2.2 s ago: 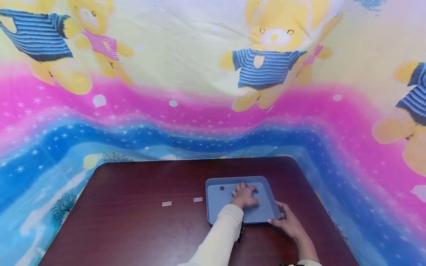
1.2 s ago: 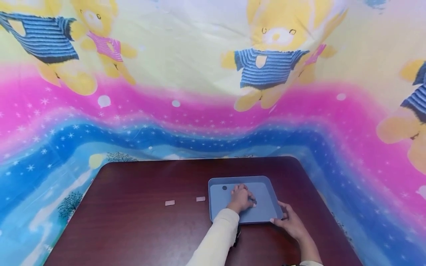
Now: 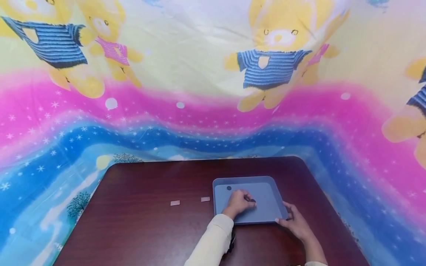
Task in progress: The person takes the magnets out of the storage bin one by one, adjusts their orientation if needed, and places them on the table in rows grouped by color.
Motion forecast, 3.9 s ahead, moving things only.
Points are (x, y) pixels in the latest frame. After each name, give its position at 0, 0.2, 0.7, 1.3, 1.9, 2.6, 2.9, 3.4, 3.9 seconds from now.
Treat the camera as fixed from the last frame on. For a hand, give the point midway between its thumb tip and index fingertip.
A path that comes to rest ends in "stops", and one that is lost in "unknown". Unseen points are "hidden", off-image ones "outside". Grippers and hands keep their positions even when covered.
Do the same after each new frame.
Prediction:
small round dark gray magnet: (253, 200) (253, 201) (251, 203) (245, 207) (240, 211) (226, 218) (217, 219) (208, 224) (208, 225)
left hand: (257, 204) (257, 204) (255, 206) (249, 209) (244, 213) (230, 220) (221, 220) (212, 225) (211, 227)

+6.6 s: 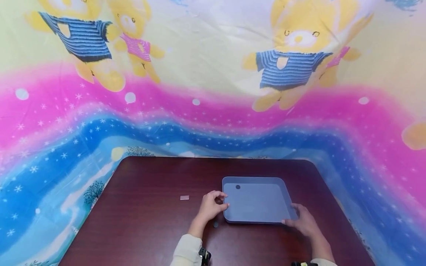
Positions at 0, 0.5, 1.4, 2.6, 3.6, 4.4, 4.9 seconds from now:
small round dark gray magnet: (238, 187) (238, 187) (238, 187) (238, 187) (242, 194) stops
left hand: (231, 202) (236, 197) (243, 188) (245, 189) (245, 198) stops

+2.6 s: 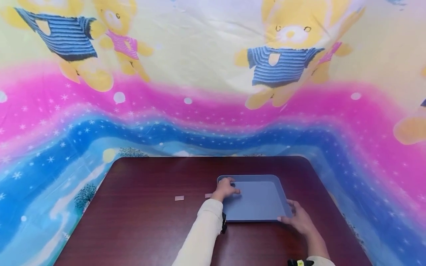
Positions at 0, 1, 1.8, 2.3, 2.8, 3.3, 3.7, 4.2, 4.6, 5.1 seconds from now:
small round dark gray magnet: (233, 185) (237, 192) (238, 194) (240, 193) (243, 191) (243, 197) (240, 203) (235, 206) (226, 210) (212, 211)
left hand: (240, 187) (240, 196) (241, 198) (242, 195) (246, 194) (246, 199) (243, 205) (238, 207) (229, 212) (215, 214)

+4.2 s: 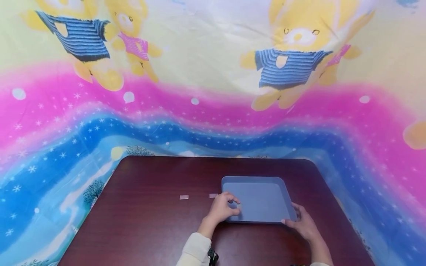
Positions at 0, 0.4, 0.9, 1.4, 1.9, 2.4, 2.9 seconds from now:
small round dark gray magnet: (239, 207) (230, 210) (216, 211) (194, 218) (186, 219) (183, 223) (183, 224)
left hand: (242, 208) (233, 212) (219, 213) (196, 220) (188, 222) (185, 226) (186, 226)

